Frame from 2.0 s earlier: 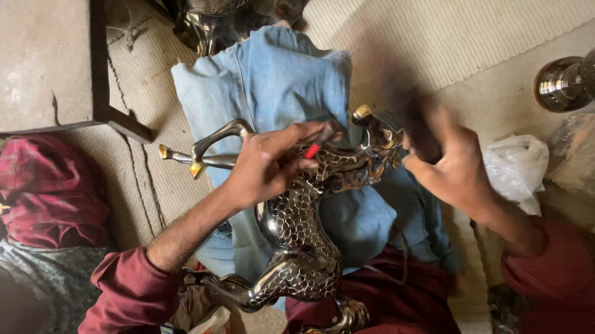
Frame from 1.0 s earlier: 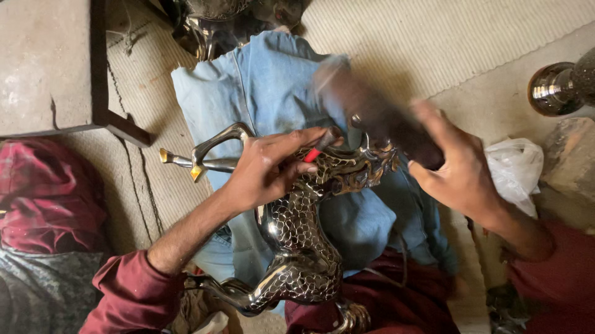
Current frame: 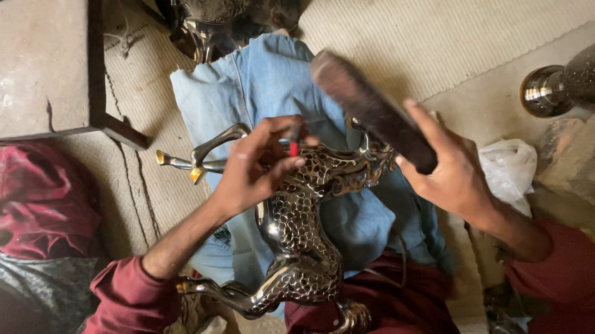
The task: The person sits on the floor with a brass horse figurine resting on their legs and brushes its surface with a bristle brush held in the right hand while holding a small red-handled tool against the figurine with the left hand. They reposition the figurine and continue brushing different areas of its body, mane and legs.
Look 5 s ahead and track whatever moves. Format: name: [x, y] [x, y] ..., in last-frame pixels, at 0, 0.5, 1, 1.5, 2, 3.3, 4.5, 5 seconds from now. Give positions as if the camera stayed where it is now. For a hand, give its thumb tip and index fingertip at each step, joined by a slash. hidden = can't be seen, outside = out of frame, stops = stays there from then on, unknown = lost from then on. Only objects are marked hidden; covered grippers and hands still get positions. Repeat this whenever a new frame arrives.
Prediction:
dark wooden mallet: [374, 111] [409, 96] [361, 125] [389, 96] [359, 119] [381, 68] [360, 108] [363, 113]
small red-handled chisel: [294, 145] [304, 153] [305, 153] [292, 152] [286, 160] [287, 156] stops
left hand: [299, 161]/[301, 127] [299, 165]/[306, 131] [305, 165]/[305, 138] [296, 168]/[288, 130] [290, 171]/[281, 144] [290, 171]/[279, 136] [291, 171]/[279, 135] [292, 167]/[282, 132]
right hand: [400, 158]/[413, 99] [425, 145]/[471, 90] [402, 149]/[387, 108] [404, 147]/[427, 83] [398, 146]/[397, 99] [422, 124]/[420, 43] [428, 133]/[379, 81] [448, 135]/[384, 91]

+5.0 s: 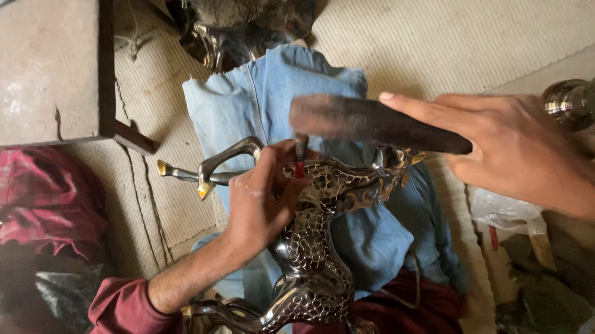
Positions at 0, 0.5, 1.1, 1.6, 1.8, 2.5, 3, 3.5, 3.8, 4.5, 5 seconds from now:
dark wooden mallet: [377, 123] [384, 96] [374, 113] [371, 118] [373, 120] [377, 107] [381, 85] [376, 106] [382, 76] [384, 81] [393, 62]
right hand: [463, 149]/[399, 102] [444, 147]/[404, 66] [450, 139]/[399, 79] [446, 131]/[394, 87] [461, 133]/[394, 87] [464, 123]/[401, 79] [446, 120]/[405, 52] [459, 117]/[401, 80] [443, 119]/[407, 50] [438, 122]/[404, 47] [447, 116]/[424, 37]

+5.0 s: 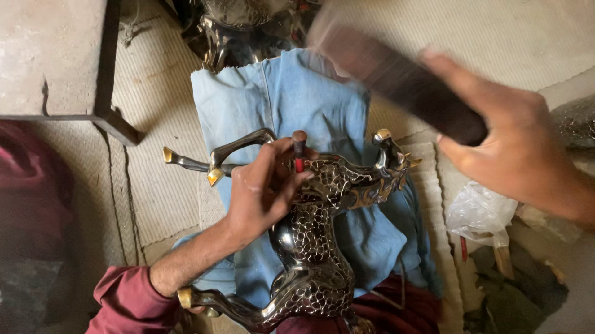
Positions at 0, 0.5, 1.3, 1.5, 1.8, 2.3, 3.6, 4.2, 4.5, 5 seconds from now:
dark wooden mallet: [398, 79] [376, 110] [392, 85] [401, 88] [377, 129] [381, 128] [374, 133] [405, 90] [375, 126] [385, 124]
left hand: [305, 174]/[294, 141] [304, 176]/[296, 142] [306, 173]/[302, 139] [304, 175]/[302, 139] [309, 175]/[310, 136] [307, 174]/[311, 136] [307, 176]/[303, 146] [304, 173]/[307, 143] stops
right hand: [438, 132]/[430, 59] [427, 146]/[392, 83] [427, 145]/[421, 62] [430, 145]/[424, 66] [449, 146]/[408, 108] [431, 155]/[403, 104] [448, 149]/[397, 107] [423, 146]/[427, 76] [430, 153]/[397, 106] [424, 155]/[410, 98]

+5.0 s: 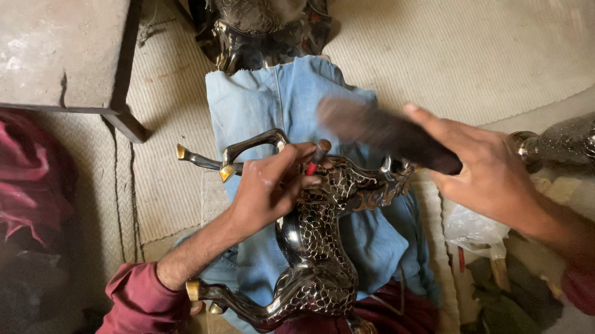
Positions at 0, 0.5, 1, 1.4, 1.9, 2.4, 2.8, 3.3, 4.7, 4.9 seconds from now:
dark wooden mallet: [389, 133] [416, 111] [424, 115] [414, 123] [389, 153] [400, 155] [398, 158] [411, 153] [493, 127] [389, 161]
small red-handled chisel: [314, 164] [316, 164] [316, 166] [319, 167] [320, 172] [323, 173] [323, 175] stops
left hand: [308, 177]/[314, 148] [309, 178]/[320, 148] [310, 178]/[319, 146] [316, 183]/[319, 152] [320, 185]/[327, 154] [321, 185]/[331, 157] [319, 188]/[331, 161] stops
right hand: [425, 164]/[414, 108] [433, 161]/[444, 88] [435, 167]/[458, 106] [441, 162]/[414, 127] [445, 172]/[416, 127] [444, 171]/[429, 130] [446, 172]/[433, 147] [434, 184]/[438, 136] [449, 171]/[474, 146] [451, 182]/[429, 153]

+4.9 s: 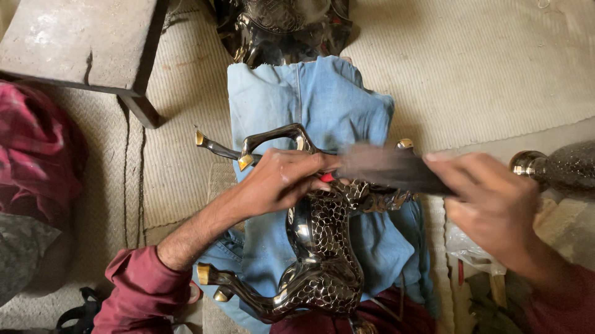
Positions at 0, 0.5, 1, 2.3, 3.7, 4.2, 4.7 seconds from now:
dark wooden mallet: [398, 169] [390, 184] [489, 242] [534, 221] [417, 146] [392, 155] [412, 133]
small red-handled chisel: [328, 176] [319, 182] [316, 158] [328, 169] [323, 176] [324, 170] [328, 170]
left hand: [325, 186]/[338, 162] [314, 191]/[317, 180] [320, 174]/[327, 141] [324, 184]/[337, 147] [319, 190]/[334, 156] [321, 183]/[329, 151] [323, 185]/[335, 151]
right hand: [458, 194]/[439, 164] [443, 203]/[420, 168] [385, 228]/[470, 199] [500, 206]/[508, 205] [434, 192]/[454, 137] [434, 181]/[434, 143] [435, 182]/[448, 128]

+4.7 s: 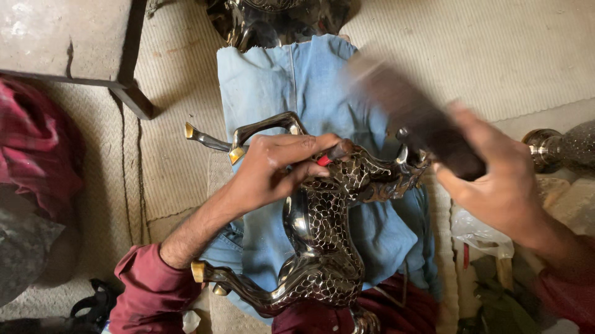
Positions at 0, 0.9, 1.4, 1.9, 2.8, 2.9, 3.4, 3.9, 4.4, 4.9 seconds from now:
dark wooden mallet: [416, 115] [443, 100] [429, 108] [397, 127] [444, 95] [379, 143] [426, 118] [381, 140] [507, 94] [422, 122]
left hand: [323, 173]/[335, 138] [316, 176]/[328, 142] [317, 177]/[332, 145] [321, 173]/[328, 135] [317, 176]/[328, 143] [318, 175]/[327, 152] [319, 173]/[329, 136] [319, 174]/[331, 141] [317, 177]/[328, 144] [313, 177]/[325, 146]
right hand: [441, 166]/[455, 108] [432, 169]/[445, 118] [429, 173]/[456, 111] [433, 162]/[437, 115] [436, 170]/[457, 113] [446, 171]/[416, 130] [438, 166]/[440, 118] [445, 170]/[420, 125] [439, 171]/[452, 129] [439, 181]/[465, 125]

